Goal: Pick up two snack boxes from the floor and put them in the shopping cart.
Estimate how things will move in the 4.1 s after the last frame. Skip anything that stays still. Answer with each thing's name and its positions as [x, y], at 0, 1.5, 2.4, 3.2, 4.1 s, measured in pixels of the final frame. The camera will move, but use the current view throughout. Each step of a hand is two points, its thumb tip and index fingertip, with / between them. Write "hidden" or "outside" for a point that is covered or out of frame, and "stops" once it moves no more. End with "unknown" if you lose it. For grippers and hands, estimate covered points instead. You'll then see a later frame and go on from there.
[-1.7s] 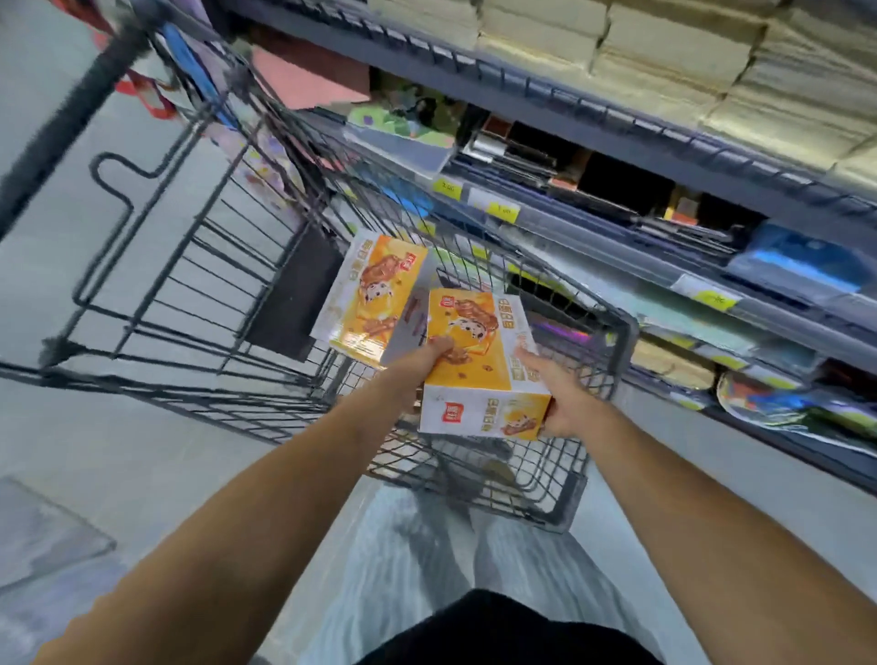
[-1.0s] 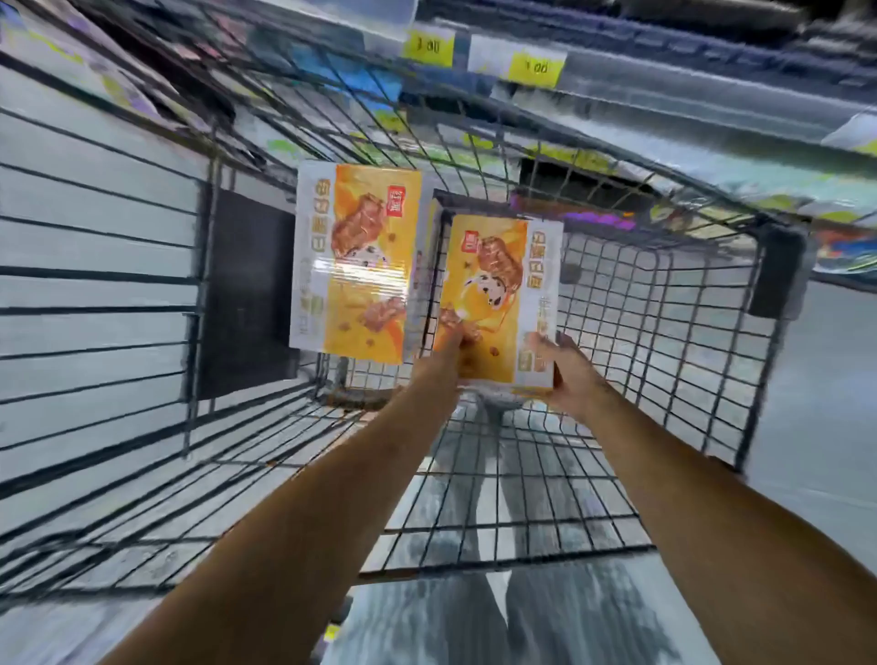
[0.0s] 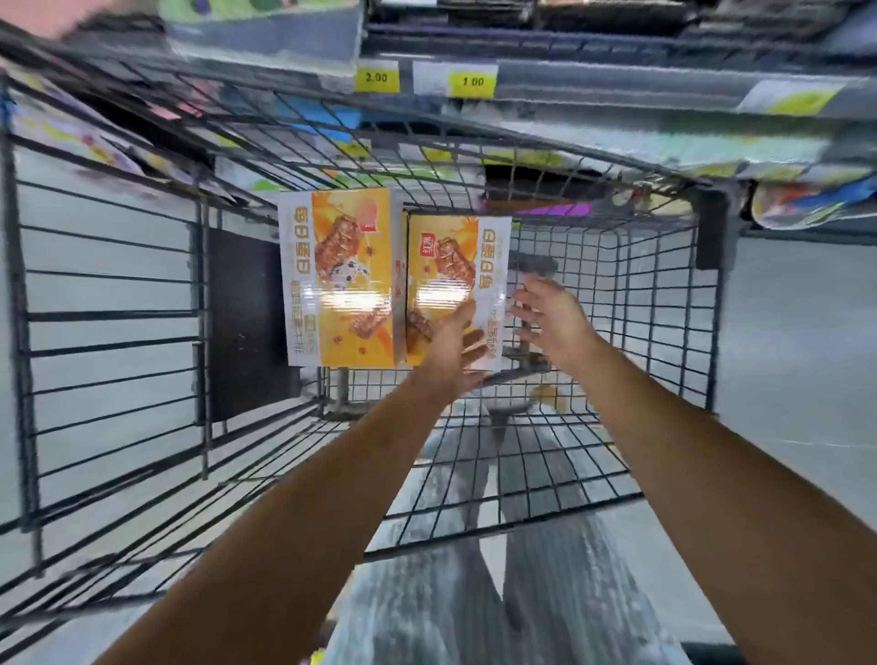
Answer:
left hand: [478, 301]/[482, 321] outside outside outside outside
right hand: [522, 282]/[517, 282] outside outside outside outside

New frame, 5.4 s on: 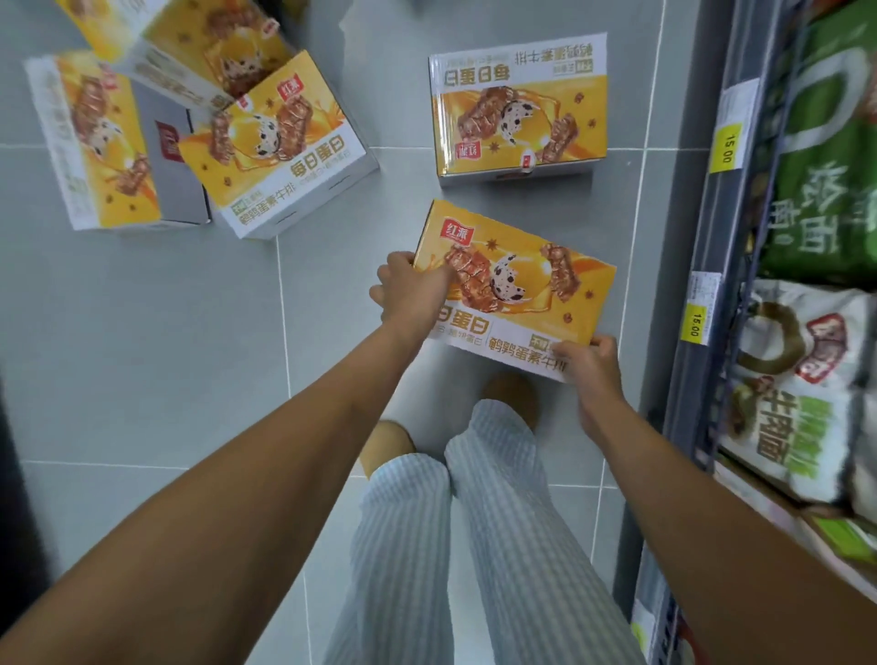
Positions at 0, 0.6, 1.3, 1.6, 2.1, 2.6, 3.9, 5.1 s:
yellow and white snack box: [513, 291] [334, 379] hidden hidden hidden hidden outside outside
left hand: [447, 265]/[420, 256] outside unknown
right hand: [553, 348]/[575, 335] [504, 533]/[552, 502] unknown

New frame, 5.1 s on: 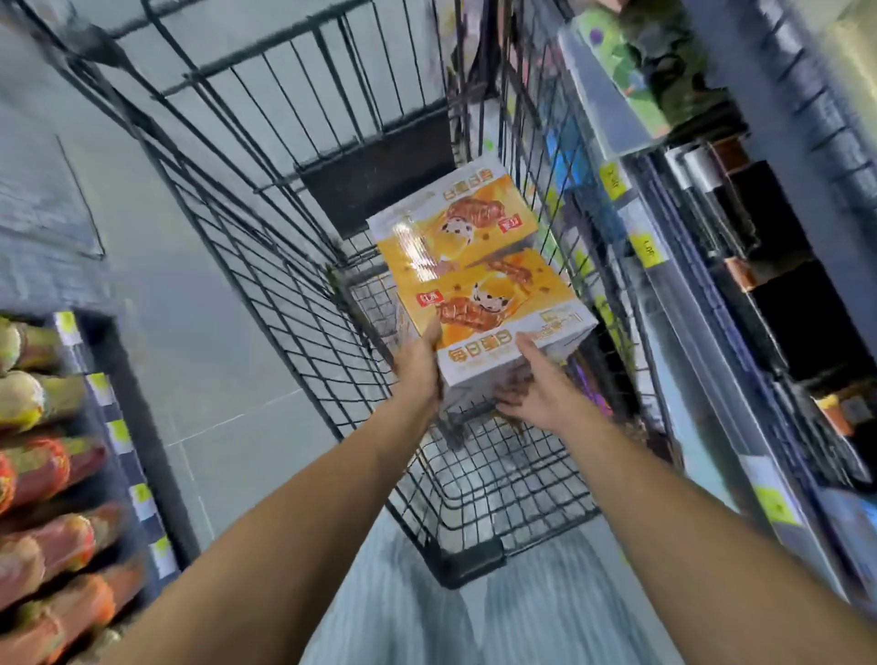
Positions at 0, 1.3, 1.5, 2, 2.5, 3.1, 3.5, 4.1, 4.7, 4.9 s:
left hand: [440, 327]/[456, 344] [491, 339]/[496, 358] [571, 388]/[556, 387] outside outside outside outside outside outside outside
right hand: [509, 341]/[499, 360] [559, 377]/[550, 370] [618, 435]/[606, 428] outside outside outside outside outside outside outside

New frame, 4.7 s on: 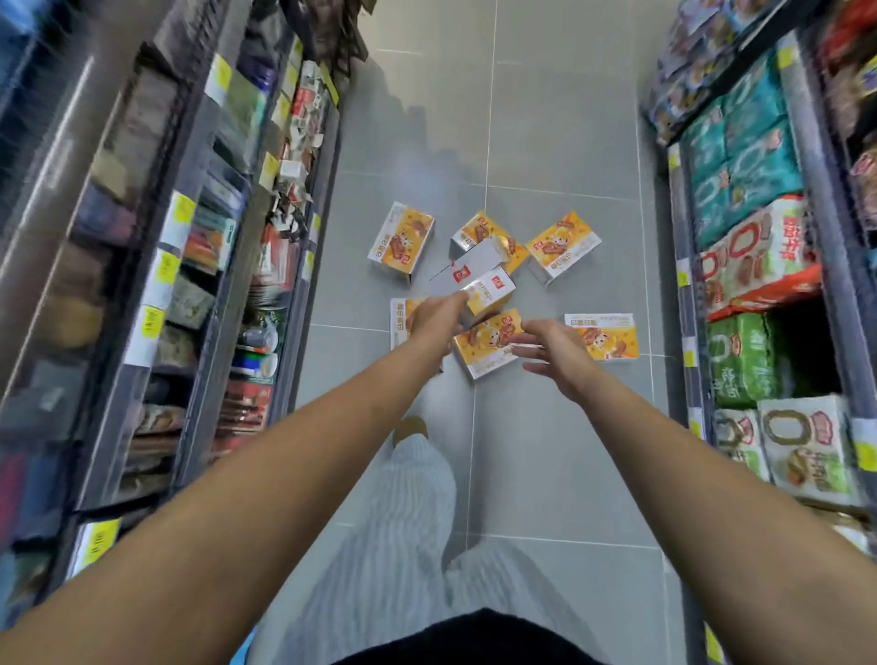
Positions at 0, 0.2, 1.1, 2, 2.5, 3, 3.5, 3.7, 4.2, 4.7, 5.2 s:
yellow and white snack box: [486, 293] [486, 293] [486, 293] [489, 298] [489, 299] [489, 308] [452, 434] [444, 545] outside outside outside
left hand: [474, 290]/[467, 308] [476, 252]/[471, 271] [487, 256]/[493, 261] [468, 280]/[471, 295] [467, 288]/[469, 302] [458, 308]/[481, 309] [447, 478]/[446, 467] [447, 626]/[443, 591] outside outside outside
right hand: [522, 325]/[513, 327] [517, 270]/[512, 272] [515, 247]/[514, 250] [490, 270]/[491, 273] [492, 265]/[497, 269] [490, 265]/[489, 269] [449, 392]/[463, 399] [412, 536]/[447, 537] outside outside outside

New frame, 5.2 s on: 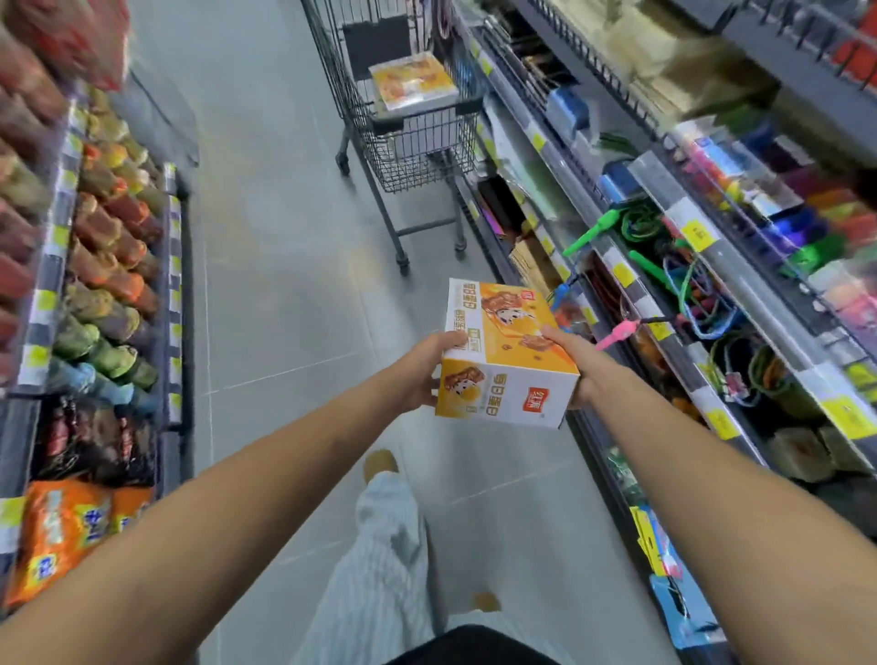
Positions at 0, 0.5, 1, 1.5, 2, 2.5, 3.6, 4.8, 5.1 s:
yellow and white snack box: [504, 354] [416, 171] [406, 72] [414, 48] [416, 62] [424, 82] [424, 135] [429, 109] [429, 109]
left hand: [466, 337]/[470, 345] [376, 147]/[385, 162] [375, 42]/[381, 58] [395, 7]/[395, 27] [410, 28]/[407, 40] [418, 54]/[418, 68] [399, 120]/[395, 127] [434, 81]/[433, 97] [463, 91]/[464, 96]
right hand: [530, 327]/[526, 348] [440, 144]/[432, 165] [426, 49]/[421, 63] [436, 27]/[430, 41] [439, 47]/[425, 57] [431, 68]/[423, 87] [423, 117]/[425, 158] [442, 94]/[443, 99] [472, 115]/[474, 123]

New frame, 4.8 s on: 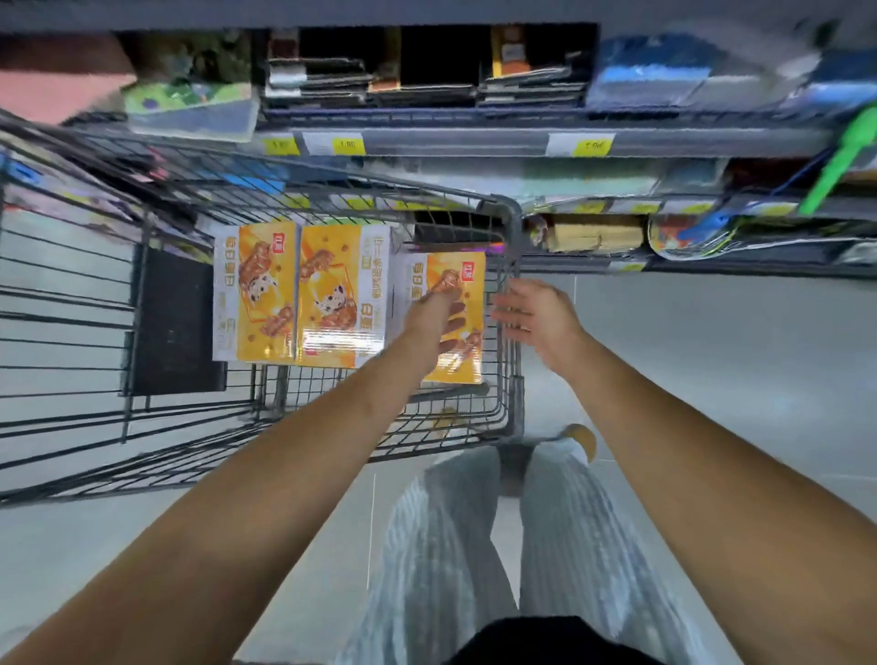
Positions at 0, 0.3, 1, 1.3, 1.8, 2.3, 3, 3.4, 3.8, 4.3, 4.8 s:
left hand: [464, 287]/[465, 295] [636, 262]/[634, 265] outside outside outside outside outside outside outside outside outside
right hand: [512, 285]/[504, 285] [710, 273]/[686, 269] outside outside outside outside outside outside outside outside outside

